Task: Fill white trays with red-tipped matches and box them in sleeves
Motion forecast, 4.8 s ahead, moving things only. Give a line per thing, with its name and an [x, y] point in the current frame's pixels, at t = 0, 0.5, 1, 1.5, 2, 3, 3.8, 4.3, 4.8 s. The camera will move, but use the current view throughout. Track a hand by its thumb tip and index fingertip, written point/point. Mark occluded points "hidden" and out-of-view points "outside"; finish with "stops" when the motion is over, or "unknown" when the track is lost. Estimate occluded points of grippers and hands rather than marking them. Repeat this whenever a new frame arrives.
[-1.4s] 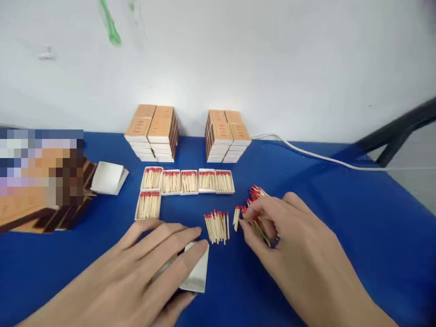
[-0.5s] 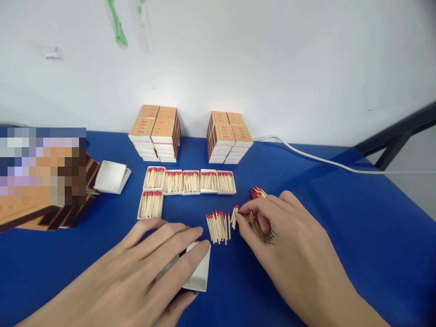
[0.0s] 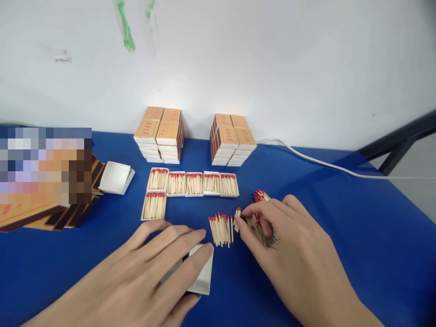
left hand: [200, 277]/[214, 250] [198, 280]/[212, 252] [198, 277]/[213, 252] [196, 275]/[214, 250] [192, 277]/[213, 250] [188, 279]/[212, 250] [193, 283]/[215, 248] [190, 279]/[214, 245] [189, 278]/[213, 247]
right hand: [246, 213]/[250, 228] [246, 212]/[250, 227] [245, 213]/[250, 226] [244, 211]/[249, 226] [248, 212]/[250, 225] [245, 221]/[249, 240] [241, 218]/[238, 235] [264, 225]/[272, 244] [267, 236]/[269, 257]

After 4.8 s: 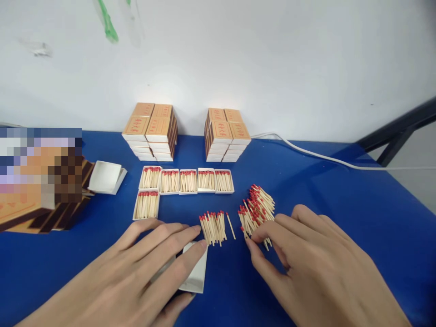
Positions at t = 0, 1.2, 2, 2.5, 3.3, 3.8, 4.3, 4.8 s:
small pinch of red-tipped matches: [245, 221] [244, 220] [238, 218] stops
left hand: [183, 277]/[207, 245] [184, 281]/[209, 247] [184, 285]/[208, 249] [187, 283]/[207, 247] [187, 290]/[208, 250] [182, 286]/[208, 254] [183, 282]/[207, 250] [182, 281]/[208, 251]
right hand: [262, 232]/[264, 254] [261, 221]/[254, 228] [258, 216]/[258, 230] [253, 216]/[253, 233] [248, 212]/[252, 229] [243, 211]/[252, 229] [241, 213]/[253, 229] [239, 214]/[252, 229]

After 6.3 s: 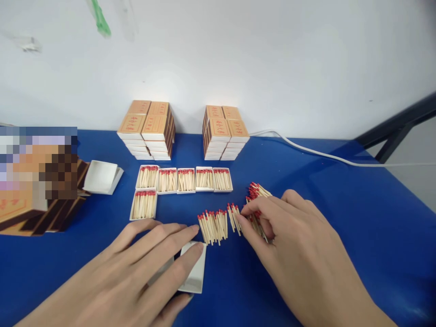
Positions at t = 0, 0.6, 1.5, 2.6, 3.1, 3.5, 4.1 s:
left hand: [177, 281]/[204, 248] [191, 291]/[207, 247] [183, 282]/[206, 247] [181, 286]/[205, 251] [178, 280]/[205, 246] [180, 285]/[205, 250] [190, 293]/[206, 249]
right hand: [246, 210]/[252, 228] [243, 213]/[253, 232] [247, 214]/[253, 229] [264, 211]/[258, 220] [261, 213]/[262, 227] stops

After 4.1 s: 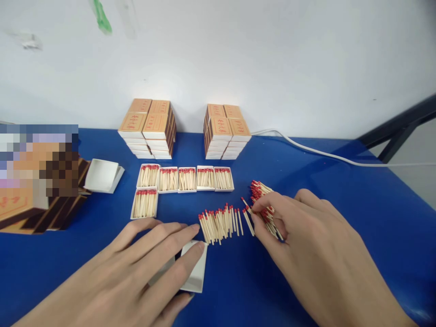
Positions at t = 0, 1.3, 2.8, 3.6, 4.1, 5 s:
left hand: [191, 293]/[207, 248] [181, 282]/[207, 250] [182, 286]/[208, 250] [184, 278]/[205, 249] [182, 276]/[204, 246] [187, 283]/[206, 247]
right hand: [264, 211]/[265, 228] [254, 216]/[259, 232] [232, 213]/[235, 225] [261, 208]/[256, 216] [253, 212]/[255, 227] [249, 215]/[246, 227]

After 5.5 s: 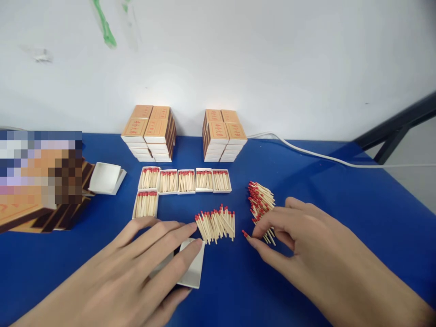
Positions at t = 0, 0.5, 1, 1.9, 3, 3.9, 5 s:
empty white matchbox tray: [191, 264] [191, 264] [191, 264] [191, 264] [191, 264] [190, 272] [195, 281]
left hand: [178, 273]/[204, 245] [179, 275]/[204, 246] [180, 278]/[203, 248] [184, 282]/[203, 248] [187, 283]/[203, 248] [189, 287]/[205, 255] [189, 292]/[198, 269]
right hand: [256, 234]/[256, 242] [256, 226]/[255, 236] [236, 211]/[240, 225] [266, 223]/[263, 241] [241, 219]/[241, 226] [205, 224]/[227, 212] [214, 233]/[225, 218]

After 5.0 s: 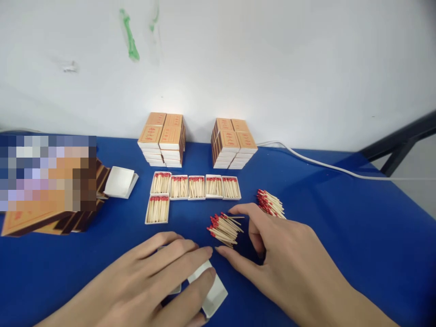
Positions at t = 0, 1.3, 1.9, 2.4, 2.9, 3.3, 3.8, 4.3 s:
empty white matchbox tray: [208, 289] [213, 276] [214, 277] [214, 281] [214, 285] [216, 279] [212, 263] [214, 262]
bunch of red-tipped matches: [225, 230] [225, 229] [225, 229] [225, 229] [225, 229] [226, 228] [227, 229] [222, 241]
left hand: [203, 300]/[210, 276] [196, 285]/[211, 269] [195, 285]/[209, 268] [200, 293]/[211, 274] [181, 292]/[208, 282] [193, 283]/[209, 276] [194, 270]/[207, 260] [192, 267]/[203, 251]
right hand: [224, 240]/[236, 225] [258, 228]/[256, 244] [262, 225]/[253, 239] [227, 247]/[229, 235] [225, 232]/[234, 221] [229, 224]/[236, 237] [233, 223]/[234, 233] [227, 240]/[229, 245]

